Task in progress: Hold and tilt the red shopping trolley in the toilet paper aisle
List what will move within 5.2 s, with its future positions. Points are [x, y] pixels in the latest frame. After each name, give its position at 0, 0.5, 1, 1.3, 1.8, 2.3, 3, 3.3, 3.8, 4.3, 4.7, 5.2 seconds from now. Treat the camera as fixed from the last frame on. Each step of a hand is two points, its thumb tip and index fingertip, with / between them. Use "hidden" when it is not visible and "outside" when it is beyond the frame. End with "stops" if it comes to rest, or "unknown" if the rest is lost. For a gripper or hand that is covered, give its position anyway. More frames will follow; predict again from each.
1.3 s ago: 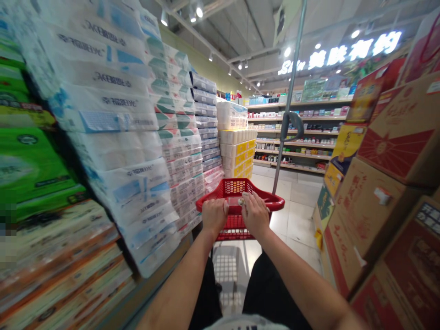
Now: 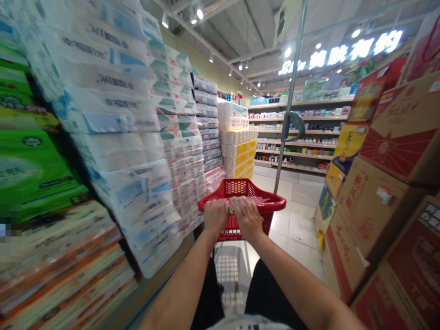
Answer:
crumpled white cloth: [232, 206] [234, 201] [241, 196] [242, 205] [239, 201] [238, 201] [238, 201] [238, 199] [237, 200] [236, 203] stops
left hand: [228, 203]/[227, 206] [229, 203]/[227, 206] [229, 203]/[227, 205] [228, 203]/[227, 206] [232, 199]/[229, 195] [234, 198]/[232, 202] [232, 198]/[231, 196] stops
right hand: [238, 212]/[232, 202] [239, 208]/[233, 199] [243, 190]/[242, 188] [242, 204]/[242, 198] [241, 200]/[242, 200] [239, 203]/[238, 200] [239, 204]/[238, 197] [240, 200]/[241, 197] [238, 203]/[237, 197] [238, 205]/[237, 196] [238, 207]/[235, 199] [237, 209]/[234, 199]

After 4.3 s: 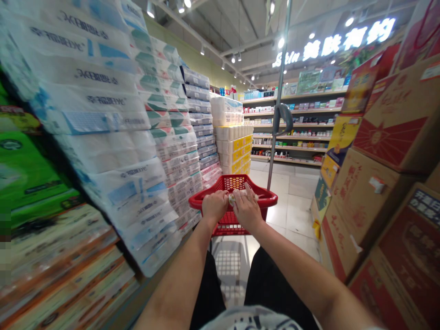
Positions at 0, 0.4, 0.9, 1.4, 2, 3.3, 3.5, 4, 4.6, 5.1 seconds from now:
crumpled white cloth: [232, 199] [232, 198] [231, 201] [233, 201] [235, 198] [244, 199] [246, 200] [234, 203] [237, 204] [229, 205]
right hand: [234, 201]/[233, 192] [234, 203]/[232, 195] [234, 205]/[231, 195] [237, 204]/[234, 195] [237, 200]/[235, 194] [246, 199]/[248, 198] [245, 192]/[249, 200] [231, 204]/[239, 201] [235, 203]/[241, 204] [225, 212]/[234, 205]

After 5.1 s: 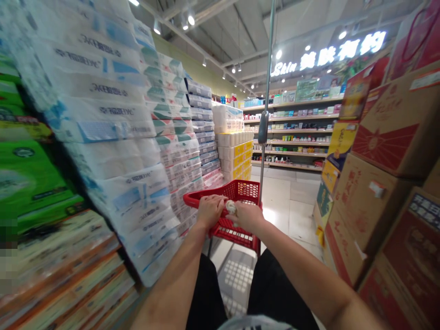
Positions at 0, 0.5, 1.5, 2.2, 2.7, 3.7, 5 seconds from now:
red shopping trolley: [232, 211] [238, 207] [238, 207] [237, 207] [235, 207] [246, 207] [253, 208]
crumpled white cloth: [231, 210] [231, 207] [234, 211] [238, 202] [244, 204] [220, 215] [218, 214]
left hand: [224, 200]/[228, 199] [223, 196]/[225, 192] [227, 198]/[231, 194] [227, 200]/[234, 198] [227, 199]/[232, 201] [213, 202]/[223, 203] [218, 203]/[223, 207]
right hand: [228, 217]/[236, 210] [232, 215]/[235, 203] [241, 217]/[233, 204] [241, 208]/[239, 204] [244, 208]/[246, 205] [217, 217]/[219, 210] [222, 225]/[216, 215]

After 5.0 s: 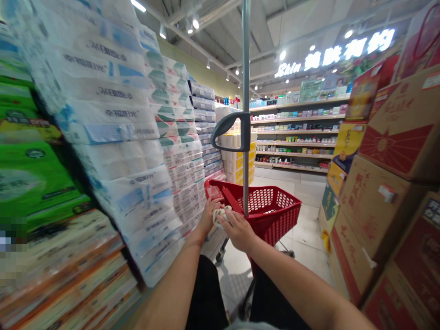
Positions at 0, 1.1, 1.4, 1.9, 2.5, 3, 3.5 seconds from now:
crumpled white cloth: [220, 216] [224, 218] [225, 225] [225, 222] [225, 222] [226, 218] [227, 215]
right hand: [224, 228]/[218, 217] [225, 212]/[228, 214] [224, 216]/[225, 213] [227, 213]/[229, 217] [223, 218]/[227, 213] [224, 223]/[225, 212] [225, 222]/[227, 211]

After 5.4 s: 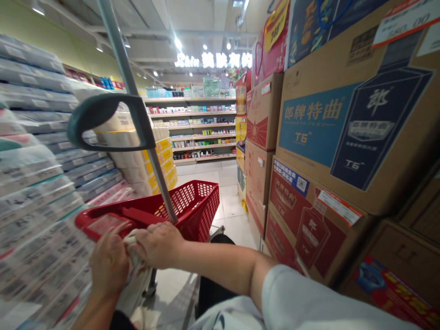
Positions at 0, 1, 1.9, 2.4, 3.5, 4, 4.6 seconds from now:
red shopping trolley: [168, 215] [166, 215] [171, 212] [168, 214] [178, 217] stops
crumpled white cloth: [134, 249] hidden [166, 219] [166, 226] [153, 235] [160, 225] [157, 229]
right hand: [129, 250]/[135, 234] [139, 243]/[139, 232] [175, 207]/[180, 213] [182, 208]/[188, 214] [200, 198]/[203, 204] [200, 198]/[202, 204] [197, 200]/[200, 206]

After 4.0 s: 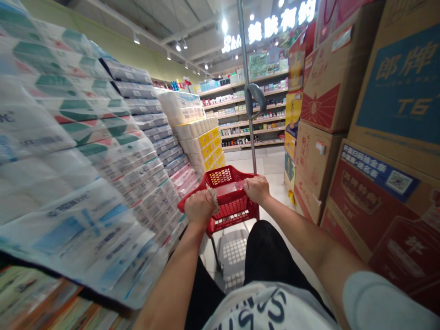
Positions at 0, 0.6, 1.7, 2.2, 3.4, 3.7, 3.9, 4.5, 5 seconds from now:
crumpled white cloth: [213, 200] [211, 203] [210, 201] [208, 203] [212, 204] [217, 201] [219, 204] [223, 199] hidden
left hand: [208, 193]/[205, 196] [206, 192]/[205, 198] [203, 194]/[202, 197] [201, 196]/[201, 199] [209, 193]/[207, 195] [217, 198]/[217, 189] [223, 193]/[223, 189] [223, 190]/[223, 188] [224, 189]/[223, 190]

